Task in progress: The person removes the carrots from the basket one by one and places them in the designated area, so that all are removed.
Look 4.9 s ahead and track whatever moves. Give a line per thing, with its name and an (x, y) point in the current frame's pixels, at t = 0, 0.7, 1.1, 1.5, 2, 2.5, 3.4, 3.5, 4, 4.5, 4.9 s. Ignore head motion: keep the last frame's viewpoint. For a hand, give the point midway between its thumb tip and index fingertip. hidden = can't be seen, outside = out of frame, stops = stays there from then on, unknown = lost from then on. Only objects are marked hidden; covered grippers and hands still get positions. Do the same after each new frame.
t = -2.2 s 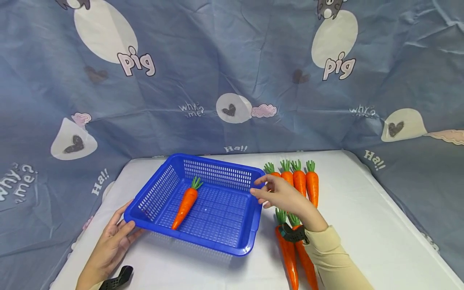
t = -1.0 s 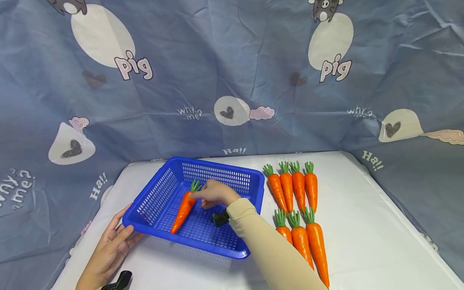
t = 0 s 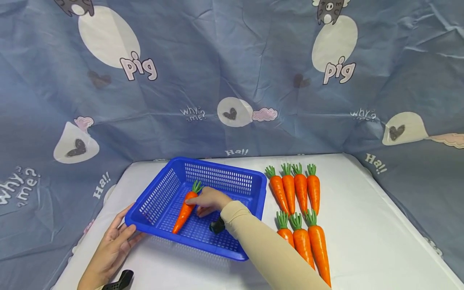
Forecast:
orange toy carrot with green top: (186, 209) (185, 208) (185, 206) (185, 204) (188, 201) (186, 200) (197, 194) (200, 193) (214, 191) (227, 190) (237, 191)
right hand: (186, 204) (184, 202) (181, 201) (181, 197) (185, 192) (183, 189) (191, 181) (193, 181) (207, 178) (220, 178) (230, 178)

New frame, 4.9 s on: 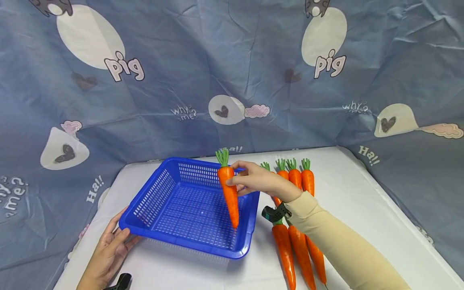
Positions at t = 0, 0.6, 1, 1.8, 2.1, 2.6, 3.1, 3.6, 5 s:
orange toy carrot with green top: (230, 190) (250, 190) (268, 190) (301, 197) (314, 202) (331, 218) (332, 234) (326, 237) (356, 241)
left hand: (125, 218) (124, 217) (125, 218) (124, 218) (124, 217) (124, 217) (124, 217) (124, 218) (151, 184)
right hand: (223, 177) (244, 176) (262, 176) (297, 183) (307, 189) (325, 204) (324, 220) (319, 221) (352, 215)

